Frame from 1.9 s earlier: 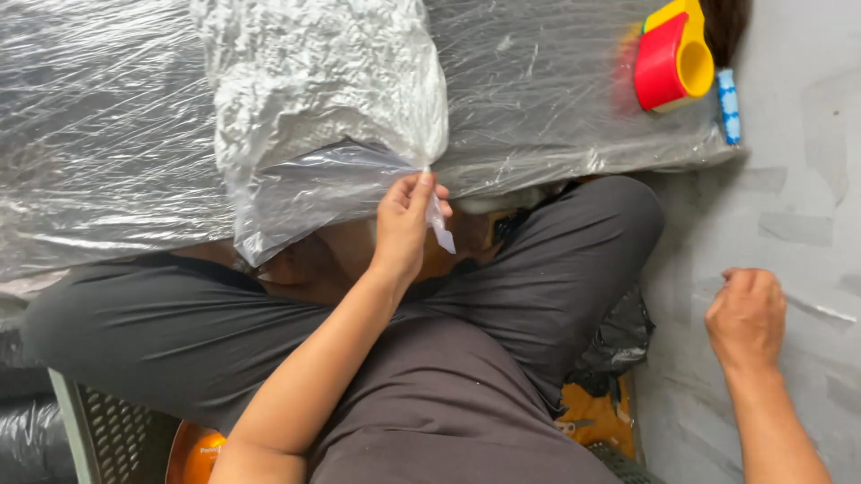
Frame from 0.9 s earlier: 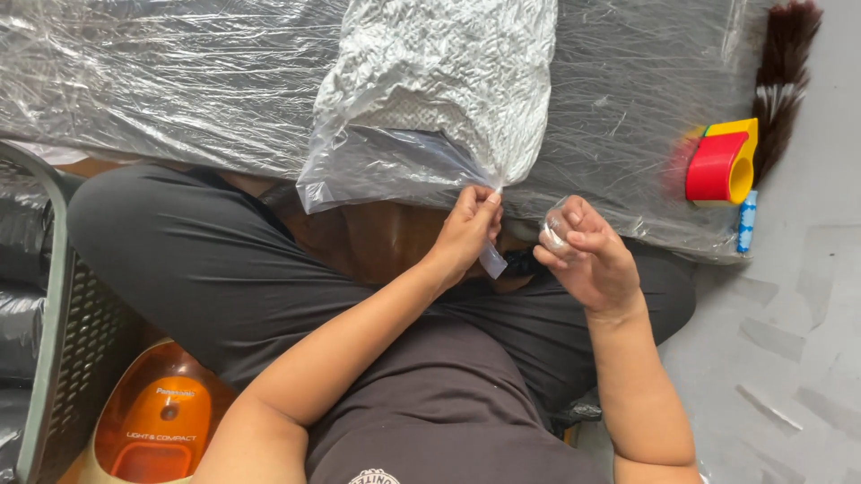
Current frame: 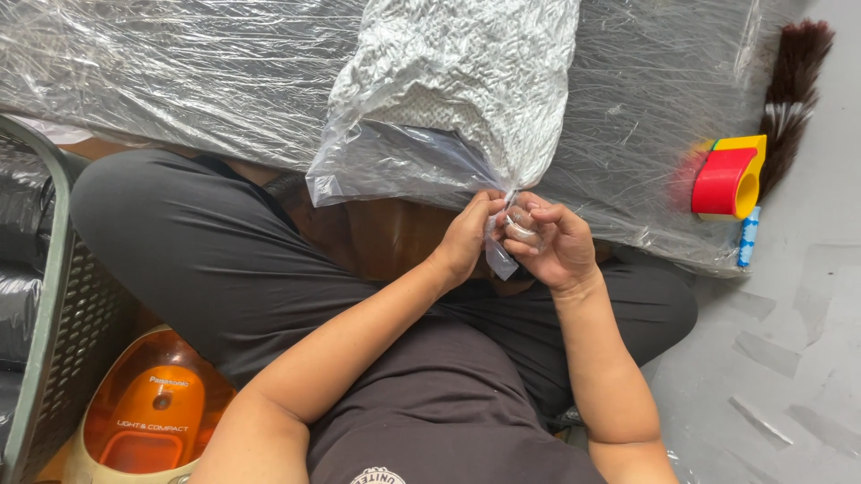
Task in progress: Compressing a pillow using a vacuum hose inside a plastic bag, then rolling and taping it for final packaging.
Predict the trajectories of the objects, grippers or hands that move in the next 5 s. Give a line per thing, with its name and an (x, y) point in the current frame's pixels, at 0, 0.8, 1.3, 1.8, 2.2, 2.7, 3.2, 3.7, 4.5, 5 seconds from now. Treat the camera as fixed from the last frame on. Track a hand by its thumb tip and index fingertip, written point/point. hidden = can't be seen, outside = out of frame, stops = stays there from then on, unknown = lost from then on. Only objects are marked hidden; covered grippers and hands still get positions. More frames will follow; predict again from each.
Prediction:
white pillow compressed in clear plastic bag: (455, 83) (443, 86) (447, 85) (448, 84) (448, 87) (446, 90) (446, 91) (438, 90) (438, 74) (436, 74)
strip of clear tape: (522, 226) (520, 224) (537, 225) (503, 220) (510, 223) (510, 216) (505, 217) (505, 227) (449, 210) (438, 210)
left hand: (501, 198)/(510, 203) (509, 201)/(512, 206) (494, 201)/(501, 198) (478, 188)/(505, 203) (494, 191)/(500, 206) (493, 190)/(498, 209) (491, 198)/(496, 219) (476, 205)/(477, 223) (464, 208)/(466, 230) (461, 204)/(468, 218)
right hand: (536, 212)/(539, 209) (535, 215)/(545, 206) (546, 206)/(543, 214) (515, 200)/(510, 208) (517, 198)/(518, 208) (521, 202)/(524, 207) (508, 208)/(510, 212) (528, 231)/(524, 219) (443, 208)/(440, 221) (441, 229)/(442, 237)

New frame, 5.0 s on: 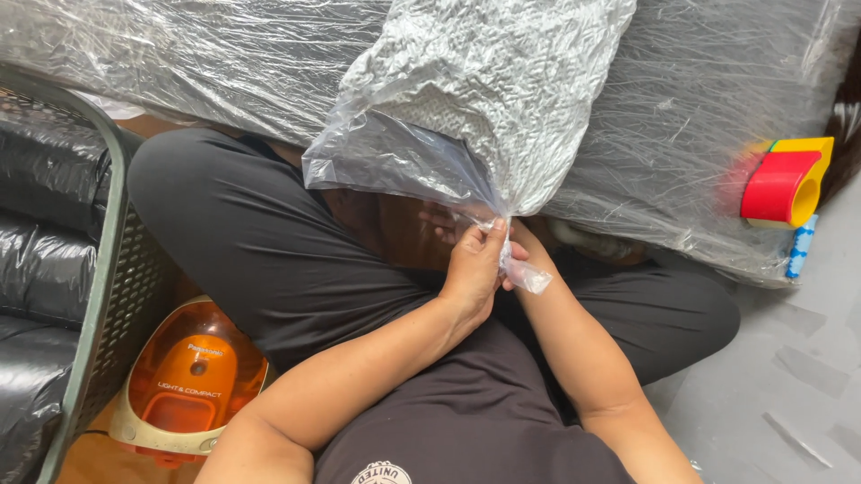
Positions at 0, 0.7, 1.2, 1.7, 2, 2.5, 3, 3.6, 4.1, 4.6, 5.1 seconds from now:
white pillow compressed in clear plastic bag: (484, 83) (494, 68) (494, 75) (486, 88) (485, 96) (482, 102) (481, 102) (486, 97) (485, 97) stops
strip of clear tape: (474, 219) (455, 206) (467, 217) (533, 240) (525, 250) (531, 248) (512, 245) (477, 233) (482, 228) (494, 231) (509, 235)
left hand: (499, 218)/(504, 232) (498, 229)/(503, 234) (497, 234)/(505, 239) (504, 242)/(510, 237) (500, 241)/(505, 238) (500, 243)/(500, 241) (497, 241)/(493, 242) (496, 243)/(489, 246) (496, 243)/(488, 244) (494, 245)/(497, 237) (491, 244)/(498, 244)
right hand: (475, 239)/(475, 246) (471, 209)/(462, 194) (478, 215)/(474, 218) (567, 248)/(558, 245) (550, 267)/(543, 262) (580, 234)/(554, 242) (523, 252)/(515, 250) (462, 219)/(451, 220) (540, 233)/(543, 237) (467, 222)/(458, 216) (518, 242)/(513, 241)

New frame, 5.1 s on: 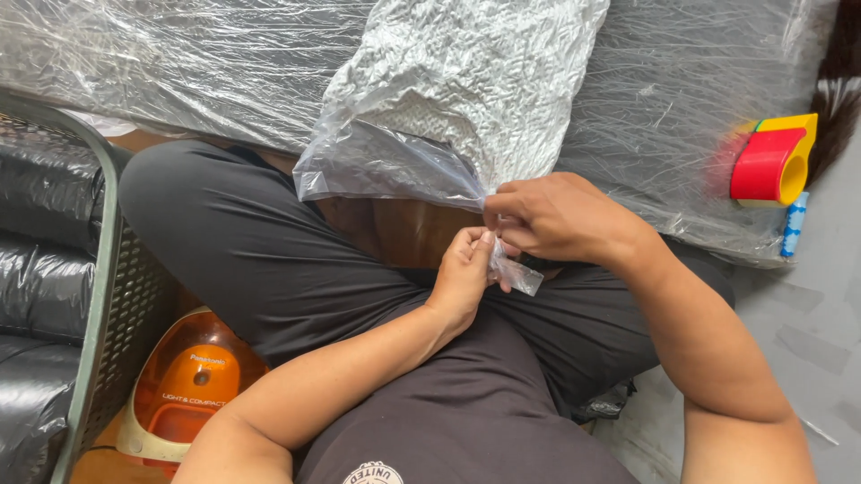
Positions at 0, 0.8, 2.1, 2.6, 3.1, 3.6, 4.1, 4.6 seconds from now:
white pillow compressed in clear plastic bag: (464, 83) (460, 93) (466, 93) (469, 86) (467, 84) (466, 85) (470, 73) (502, 37)
left hand: (487, 233)/(494, 233) (487, 231)/(493, 233) (495, 231)/(490, 228) (497, 230)/(489, 228) (497, 237)/(493, 223) (495, 238)/(489, 217) (503, 221)/(497, 228) (506, 222)/(502, 228)
right hand: (510, 229)/(505, 228) (523, 235)/(532, 223) (502, 220)/(492, 220) (502, 222)/(497, 218) (511, 226)/(517, 226) (509, 226)/(507, 230) (505, 224)/(506, 227) (526, 257)/(517, 227)

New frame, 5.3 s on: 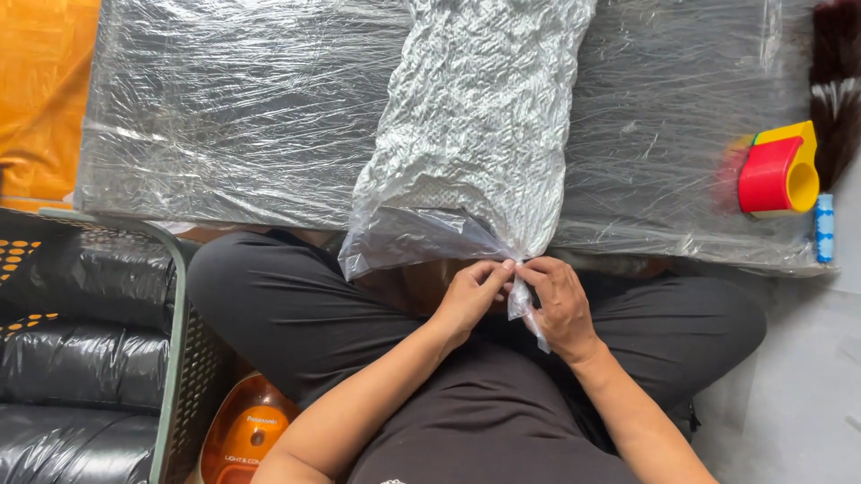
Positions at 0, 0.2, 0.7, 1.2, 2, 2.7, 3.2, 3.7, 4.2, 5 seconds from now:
white pillow compressed in clear plastic bag: (478, 105) (480, 102) (474, 99) (472, 98) (494, 92) (492, 92) (499, 87) (500, 67) (497, 61) (494, 49)
left hand: (513, 262)/(515, 273) (512, 261)/(503, 272) (515, 261)/(511, 267) (435, 251)/(430, 252) (413, 257)/(427, 206) (414, 220)/(438, 193) (412, 212)/(437, 184) (421, 187)/(417, 173) (434, 125)/(438, 122) (441, 175)/(469, 122)
right hand: (518, 287)/(518, 268) (519, 280)/(525, 268) (512, 274)/(523, 264) (499, 287)/(520, 257) (530, 260)/(540, 248) (510, 265)/(517, 236) (535, 258)/(516, 241) (543, 227)/(525, 194) (551, 150)/(547, 141) (545, 132)/(557, 116)

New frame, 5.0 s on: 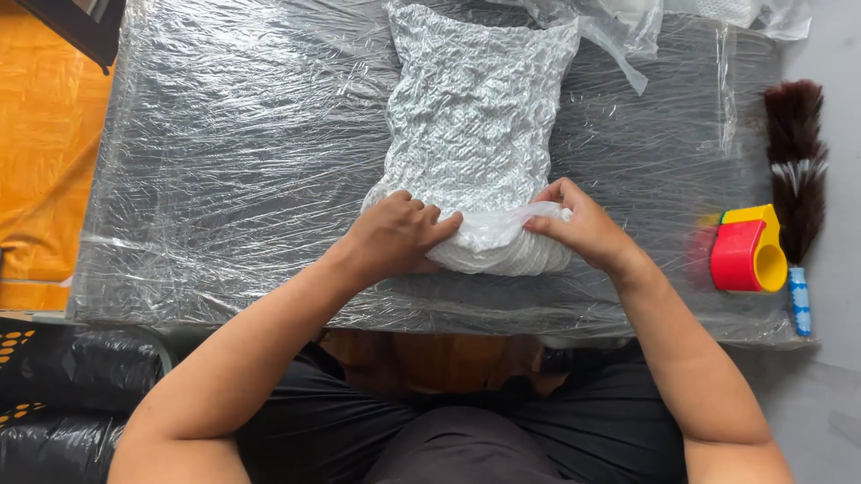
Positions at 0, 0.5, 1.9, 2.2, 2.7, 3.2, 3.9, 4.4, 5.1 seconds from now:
white pillow compressed in clear plastic bag: (474, 151) (477, 146) (485, 149) (484, 154) (488, 180) (484, 182) (491, 174) (500, 158) (501, 142)
left hand: (431, 262)/(454, 215) (441, 245)/(461, 204) (460, 243)/(477, 166) (464, 239)/(478, 169) (473, 275)/(478, 217) (470, 277)/(478, 221) (492, 259)/(470, 226) (499, 214)/(463, 175) (510, 214)/(482, 158)
right hand: (525, 225)/(537, 205) (492, 283)/(508, 211) (512, 222)/(519, 202) (511, 224)/(527, 200) (522, 269)/(547, 245) (499, 303)/(509, 225) (523, 268)/(514, 205) (526, 236)/(515, 193) (516, 249)/(530, 144)

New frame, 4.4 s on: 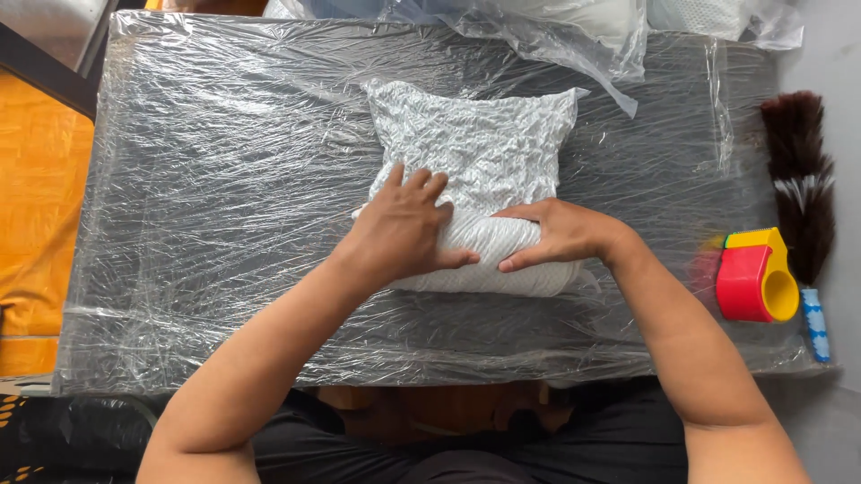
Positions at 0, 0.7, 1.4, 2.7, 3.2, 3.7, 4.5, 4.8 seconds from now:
white pillow compressed in clear plastic bag: (474, 195) (472, 180) (478, 172) (490, 108) (488, 110) (482, 131) (492, 227) (497, 229)
left hand: (474, 257)/(437, 214) (486, 254)/(458, 193) (505, 177)/(461, 141) (498, 37)/(474, 56) (491, 37)/(464, 66) (486, 82)/(458, 55) (494, 238)/(464, 177) (472, 285)/(471, 182)
right hand: (505, 274)/(494, 225) (495, 288)/(500, 182) (497, 214)/(500, 148) (493, 31)/(508, 60) (487, 31)/(502, 60) (493, 61)/(509, 75) (508, 282)/(527, 186) (515, 274)/(521, 204)

